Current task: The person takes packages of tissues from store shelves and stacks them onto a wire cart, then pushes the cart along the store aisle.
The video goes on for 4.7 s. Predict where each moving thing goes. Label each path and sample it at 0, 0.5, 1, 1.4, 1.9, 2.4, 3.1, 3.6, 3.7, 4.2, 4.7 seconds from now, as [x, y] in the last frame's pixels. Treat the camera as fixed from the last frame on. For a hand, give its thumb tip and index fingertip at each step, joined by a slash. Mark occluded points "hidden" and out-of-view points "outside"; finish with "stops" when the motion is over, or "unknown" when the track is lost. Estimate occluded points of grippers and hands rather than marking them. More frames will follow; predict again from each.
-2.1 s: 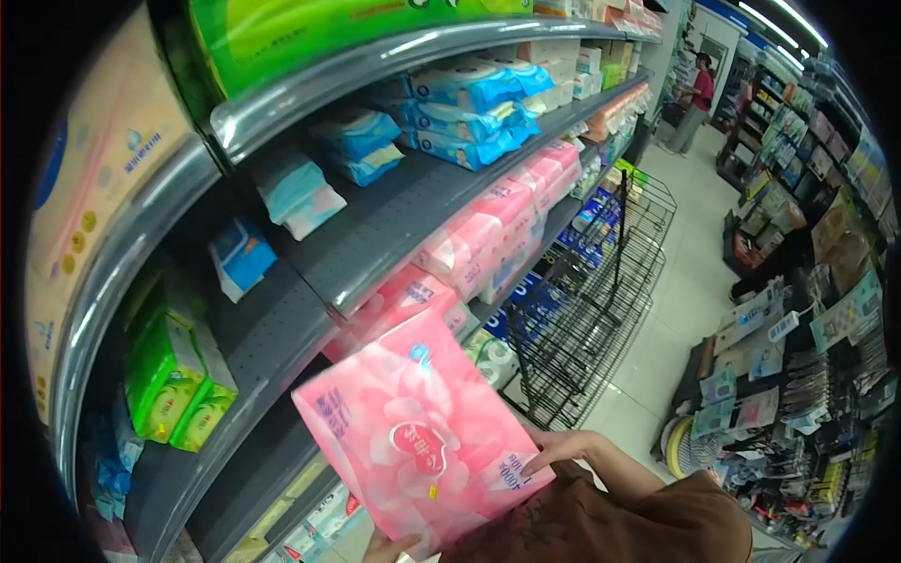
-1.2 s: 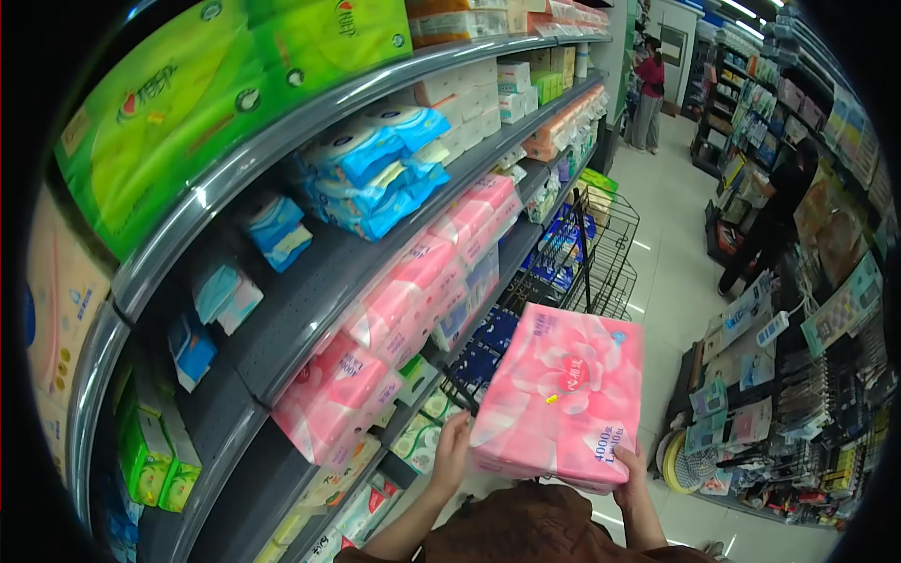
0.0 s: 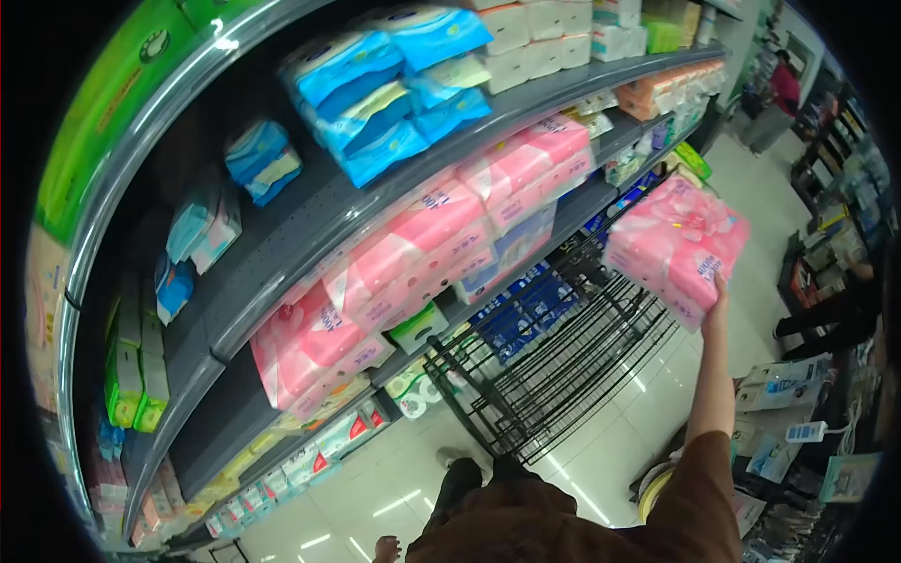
pink floral tissue pack: [676, 246] [643, 290] stops
pink floral tissue pack: [313, 349] [313, 349] [309, 347] [276, 387] [300, 403] [345, 454] [662, 345] [688, 237] [688, 237] [683, 230] [683, 230]
left hand: [401, 539]/[402, 536] [432, 460]/[436, 456] [297, 409]/[288, 406] [270, 440]/[267, 446] [272, 465]/[277, 454] [350, 535]/[355, 512] [492, 432]/[489, 403] [502, 433]/[499, 418] [500, 433]/[498, 418] [492, 439]/[494, 431] [273, 327]/[281, 315]
right hand: [720, 276]/[712, 270] [626, 399]/[639, 385] [406, 476]/[401, 470] [363, 437]/[365, 422] [330, 367]/[338, 372] [396, 525]/[409, 473] [711, 446]/[712, 420] [728, 276]/[716, 280] [729, 277]/[713, 277] [715, 320]/[717, 318] [558, 525]/[556, 524]

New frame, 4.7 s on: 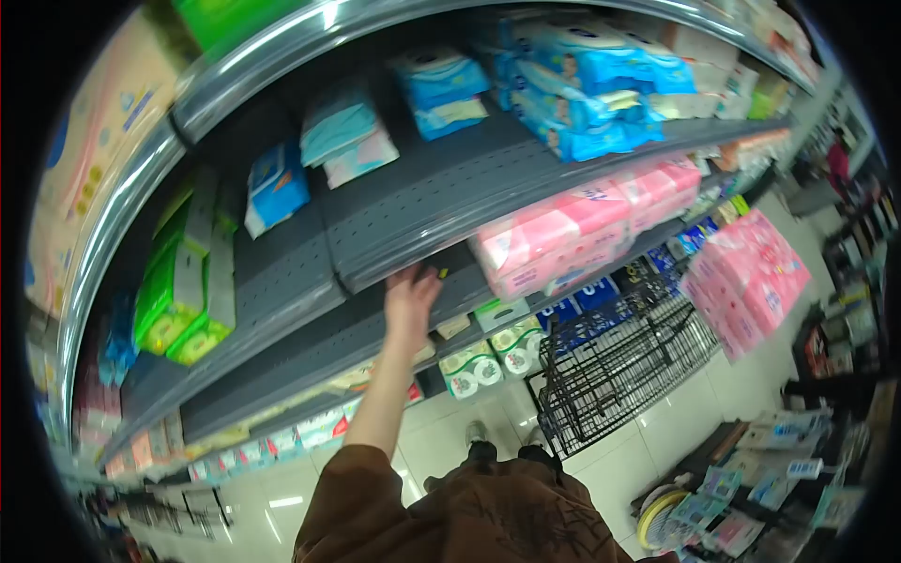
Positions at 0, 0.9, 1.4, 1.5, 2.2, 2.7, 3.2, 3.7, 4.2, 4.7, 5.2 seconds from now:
pink floral tissue pack: [434, 250] [414, 272] [413, 278] [417, 277] [411, 296] [350, 367] [402, 415] [641, 428] [681, 362] [626, 393] [626, 393]
left hand: [403, 269]/[410, 259] [350, 264]/[364, 255] [361, 252]/[381, 243] [357, 251]/[379, 241] [351, 305]/[377, 287] [305, 432]/[325, 412] [343, 505]/[345, 470] [563, 473]/[562, 419] [599, 440]/[605, 434] [509, 304]/[502, 301] [500, 270]/[492, 265]
right hand: [587, 520]/[583, 519] [548, 540]/[549, 536] [564, 486]/[564, 481] [554, 493]/[554, 491] [553, 523]/[551, 523] [492, 418]/[489, 414] [518, 469]/[500, 440] [665, 481]/[668, 464] [714, 381]/[723, 375] [713, 399]/[716, 400] [696, 437]/[715, 424]

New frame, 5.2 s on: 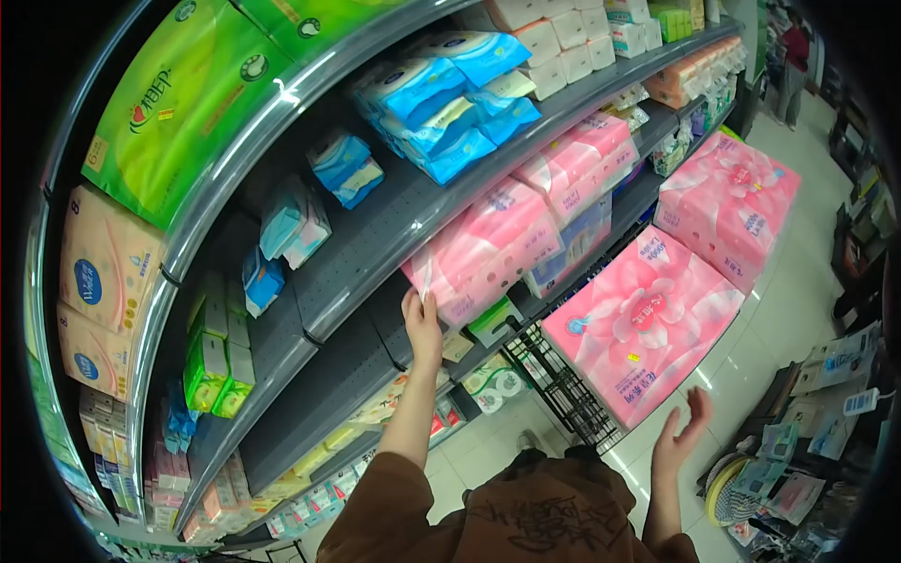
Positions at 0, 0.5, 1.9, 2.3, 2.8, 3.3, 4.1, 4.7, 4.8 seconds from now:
pink floral tissue pack: [481, 246] [453, 358] [658, 298] stops
pink floral tissue pack: [507, 280] [507, 280] [507, 280] [483, 251] [425, 324] [432, 351] [697, 545] [734, 508] [745, 487]
left hand: [428, 294]/[427, 291] [426, 472]/[428, 472] [462, 312]/[448, 312] [439, 287]/[443, 294] [373, 379]/[382, 363] [405, 397]/[427, 392] [585, 541]/[606, 518] [699, 464]/[698, 475] [697, 441]/[699, 454]
right hand: [676, 410]/[697, 391] [513, 314]/[496, 320] [712, 384]/[729, 371] [597, 413]/[600, 397] [439, 358]/[457, 344] [447, 409]/[482, 377] outside [732, 548]/[722, 537] [747, 527]/[740, 515]

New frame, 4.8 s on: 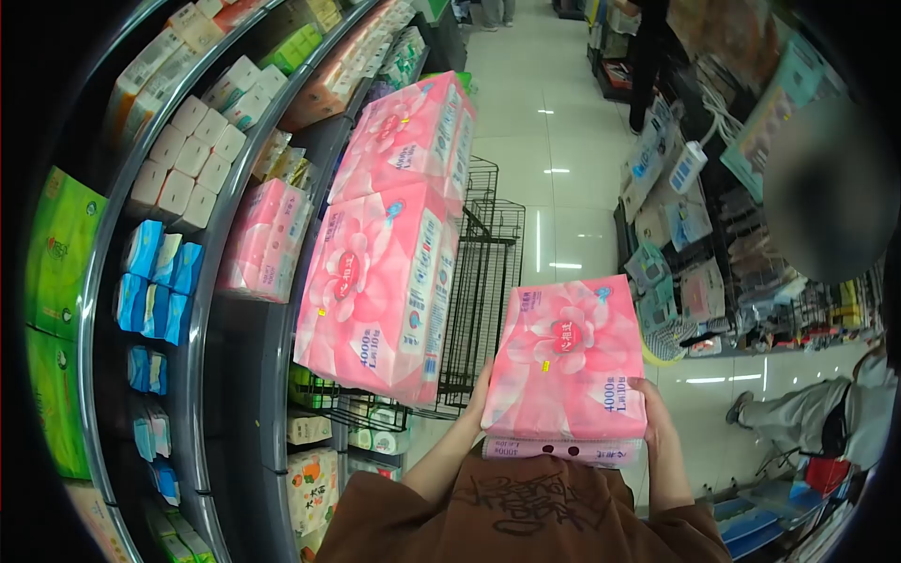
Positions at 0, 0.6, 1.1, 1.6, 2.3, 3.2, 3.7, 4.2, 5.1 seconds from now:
pink floral tissue pack: [567, 363] [483, 168] [479, 188] [481, 223] [481, 223] hidden hidden hidden hidden
pink floral tissue pack: [258, 236] [258, 236] [258, 236] [258, 236] [258, 236] [258, 254] [269, 248] [272, 252] [260, 282]
left hand: [494, 361]/[517, 365] [508, 461]/[509, 464] [547, 458]/[550, 459] [558, 498]/[561, 494] [589, 525]/[593, 522] [416, 532]/[420, 529] [400, 526]/[404, 522] [412, 538]/[417, 534] [417, 540]/[423, 537]
right hand: [632, 382]/[619, 375] [512, 196]/[518, 191] [489, 215]/[503, 217] [540, 388]/[541, 387] [326, 453]/[310, 436] [256, 315]/[241, 308] [264, 310]/[259, 300] [262, 314]/[257, 300] [249, 342]/[236, 342]

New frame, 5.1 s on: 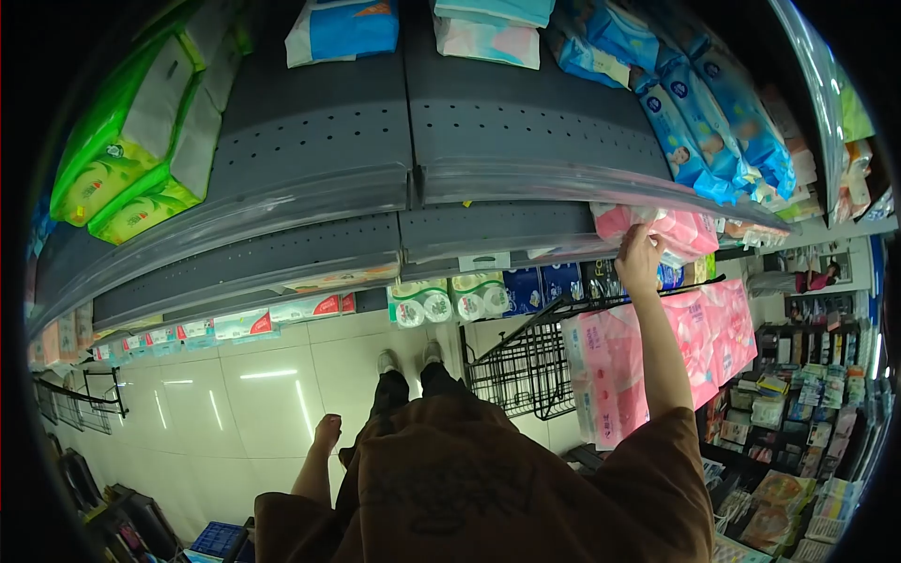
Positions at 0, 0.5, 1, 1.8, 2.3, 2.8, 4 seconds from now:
pink floral tissue pack: [659, 228] [611, 239] [610, 244] [552, 321] [446, 516] outside [706, 408]
left hand: [337, 418]/[339, 418] [366, 382]/[366, 379] [490, 287]/[486, 266] [431, 388]/[401, 340] [365, 535]/[350, 492] outside/[537, 530] [444, 497]/[438, 498]
right hand: [630, 242]/[635, 228] [560, 272]/[556, 258] [613, 301]/[619, 286] [611, 356]/[611, 325] [508, 516]/[501, 477] outside/[594, 549] [676, 395]/[663, 392]

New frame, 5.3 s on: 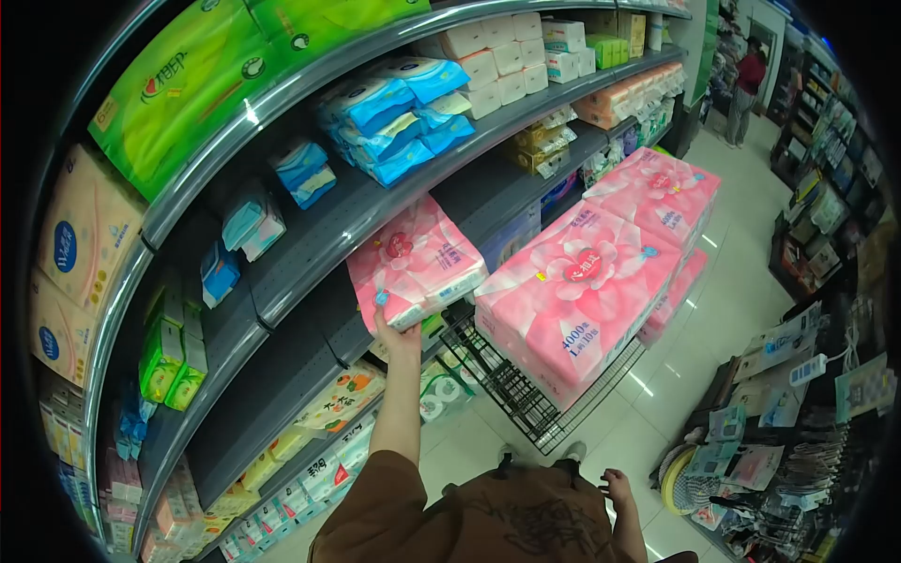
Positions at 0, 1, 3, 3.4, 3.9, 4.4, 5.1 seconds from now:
pink floral tissue pack: [412, 263] [420, 417] [599, 372] [599, 372] hidden hidden hidden
left hand: [377, 306]/[389, 301] [337, 460]/[357, 432] [514, 562]/[508, 561] [491, 529]/[487, 520] outside outside outside
right hand: [606, 473]/[605, 471] [514, 510]/[489, 428] [601, 425]/[605, 418] [600, 468]/[599, 465] [505, 493]/[509, 490] [387, 523]/[392, 519] [297, 555]/[302, 552]

